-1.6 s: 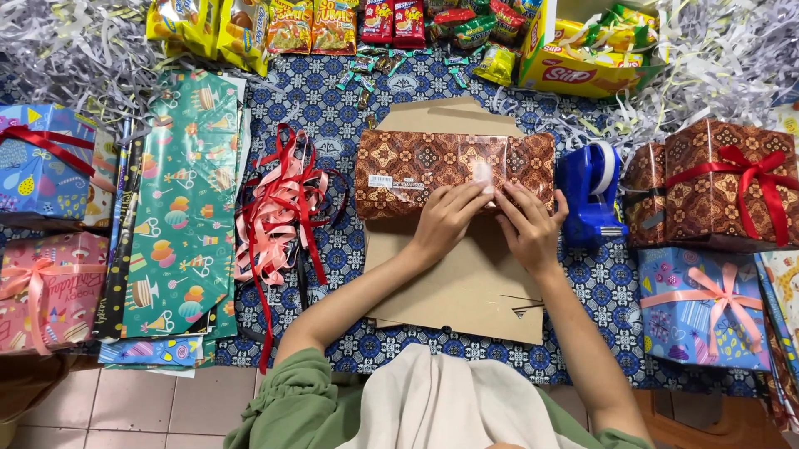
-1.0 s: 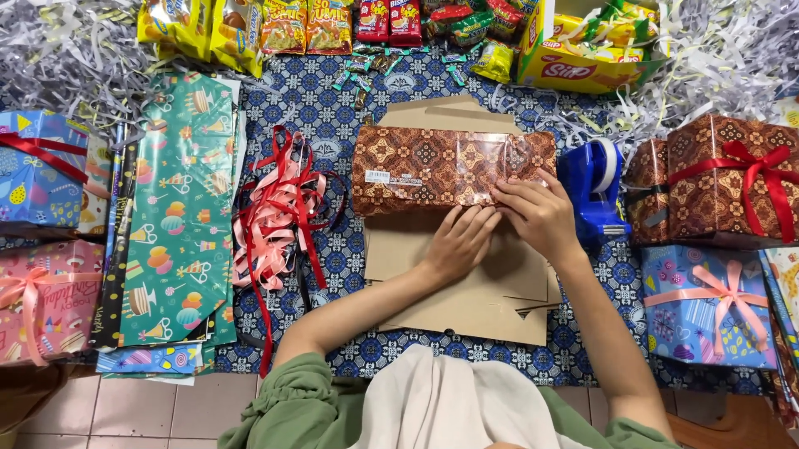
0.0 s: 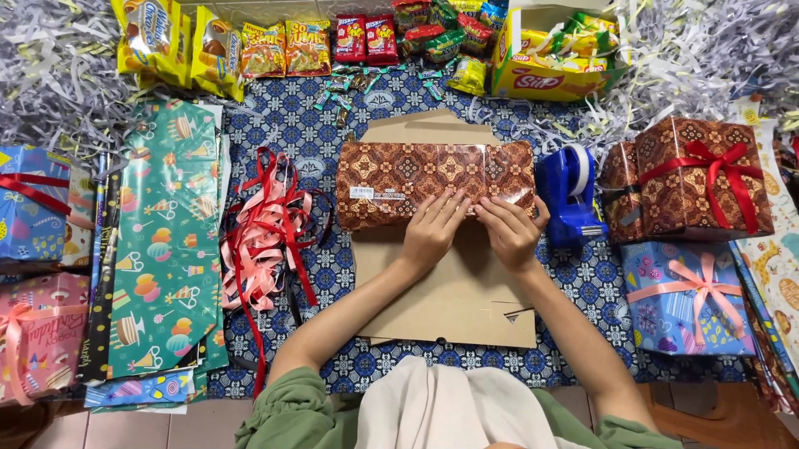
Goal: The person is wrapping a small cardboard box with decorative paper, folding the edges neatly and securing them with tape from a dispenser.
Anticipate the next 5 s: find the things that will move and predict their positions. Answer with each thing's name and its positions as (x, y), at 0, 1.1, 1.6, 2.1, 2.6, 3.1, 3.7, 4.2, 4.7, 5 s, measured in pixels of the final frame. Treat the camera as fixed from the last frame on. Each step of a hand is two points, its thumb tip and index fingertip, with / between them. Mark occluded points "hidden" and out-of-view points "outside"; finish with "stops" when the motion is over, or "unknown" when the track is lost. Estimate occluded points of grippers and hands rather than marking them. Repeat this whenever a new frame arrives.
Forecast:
strip of clear tape: hidden hidden hidden hidden (587, 207) (592, 242) (590, 249) (484, 192) (520, 201) (506, 193)
right hand: (479, 212)/(474, 208) (478, 222)/(485, 198) (605, 219)/(606, 220) (595, 213)/(594, 218) (593, 216)/(596, 216) (592, 244)/(587, 247) (565, 255)/(593, 244) (482, 202)/(497, 178) (520, 202)/(521, 201) (511, 194)/(514, 191)

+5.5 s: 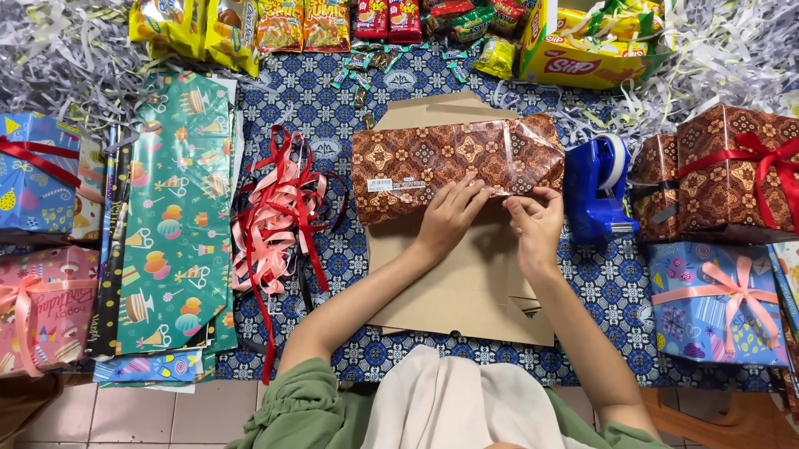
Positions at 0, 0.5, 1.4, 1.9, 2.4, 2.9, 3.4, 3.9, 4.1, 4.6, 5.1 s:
box wrapped in brown batik paper: (457, 167) (456, 168) (459, 168) (459, 167) (461, 169) (460, 170) (463, 166) (460, 166) (460, 165) (465, 163) (474, 147)
strip of clear tape: hidden hidden hidden hidden hidden (623, 209) (618, 234) (617, 253) (584, 235) (491, 186) (507, 165)
left hand: (480, 200)/(491, 188) (485, 202)/(502, 190) (486, 199)/(502, 188) (486, 201)/(503, 189) (479, 195)/(504, 189) (479, 196)/(504, 190) (480, 194)/(507, 189) (486, 201)/(504, 189) (486, 203)/(501, 187) (479, 206)/(495, 194) (460, 197)/(456, 172)
right hand: (511, 196)/(536, 188) (505, 195)/(537, 185) (506, 197)/(528, 198) (514, 211)/(524, 203) (632, 207)/(627, 219) (632, 221)/(630, 226) (616, 239)/(612, 244) (618, 263)/(613, 265) (557, 252)/(575, 234) (497, 195)/(504, 180) (513, 179)/(522, 143)

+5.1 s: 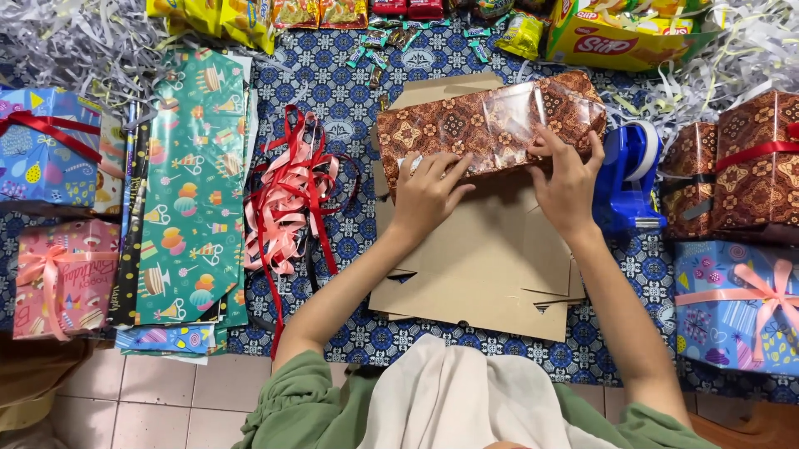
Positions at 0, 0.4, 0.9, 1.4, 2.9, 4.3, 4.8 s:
box wrapped in brown batik paper: (489, 132) (489, 136) (489, 134) (487, 132) (489, 132) (492, 136) (501, 153)
strip of clear tape: (524, 152) (481, 162) (476, 163) (505, 163) (477, 172) (476, 169) hidden
left hand: (472, 185)/(470, 158) (468, 180)/(470, 170) (464, 179)/(471, 171) (465, 180)/(472, 168) (464, 179)/(472, 167) (466, 193)/(471, 183) (454, 148)/(442, 125)
right hand: (530, 168)/(541, 130) (479, 175)/(497, 145) (482, 173)/(504, 146) (509, 160)/(513, 161) (473, 176)/(499, 175) (488, 178)/(483, 165) (504, 177)/(566, 162)

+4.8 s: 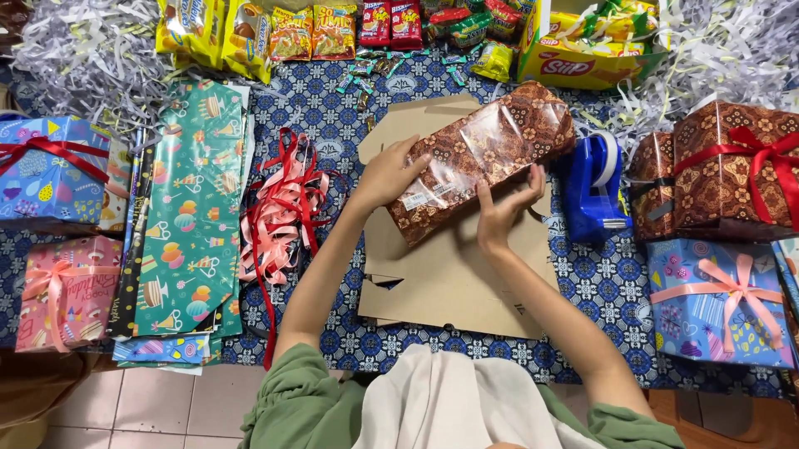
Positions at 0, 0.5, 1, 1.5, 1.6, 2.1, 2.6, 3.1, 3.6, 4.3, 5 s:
box wrapped in brown batik paper: (474, 160) (500, 160) (487, 158) (469, 171) (469, 170) (474, 162) (459, 169) (461, 167) (459, 162) (462, 160) (453, 154)
stack of flat cardboard box blanks: (454, 234) (454, 234) (450, 229) (452, 224) (453, 223) (448, 200) (445, 209) stops
left hand: (430, 155)/(420, 136) (418, 166)/(435, 164) (418, 192)/(414, 168) (402, 147)/(386, 135) (405, 147)/(393, 139) (369, 135)/(360, 132) (417, 173)/(421, 153) (411, 176)/(419, 151) (424, 166)/(415, 146) (444, 161)/(416, 160) (430, 156)/(406, 159)
right hand: (479, 182)/(534, 166) (510, 176)/(578, 148) (504, 171)/(561, 120) (491, 180)/(534, 129) (492, 180)/(535, 129) (501, 173)/(548, 117) (479, 169)/(500, 134) (484, 161)/(499, 146) (502, 168)/(502, 147) (438, 272)/(453, 249) (451, 231)/(456, 226)

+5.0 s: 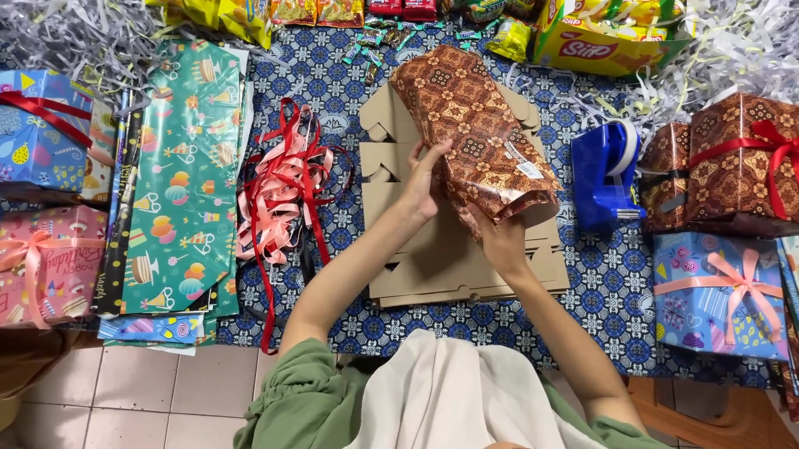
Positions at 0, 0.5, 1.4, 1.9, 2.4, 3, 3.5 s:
box wrapped in brown batik paper: (474, 137) (470, 144) (464, 135) (462, 116) (473, 115) (471, 106) (472, 118)
left hand: (454, 139)/(422, 141) (446, 135)/(419, 139) (431, 118)/(411, 128) (429, 117)/(415, 97) (462, 217)/(478, 166) (466, 168)/(478, 163) (424, 162)/(410, 132)
right hand: (467, 218)/(472, 213) (483, 241)/(472, 220) (565, 166)/(538, 154) (523, 149)/(498, 149) (512, 128)/(513, 124) (483, 136)/(508, 110) (537, 172)/(527, 154)

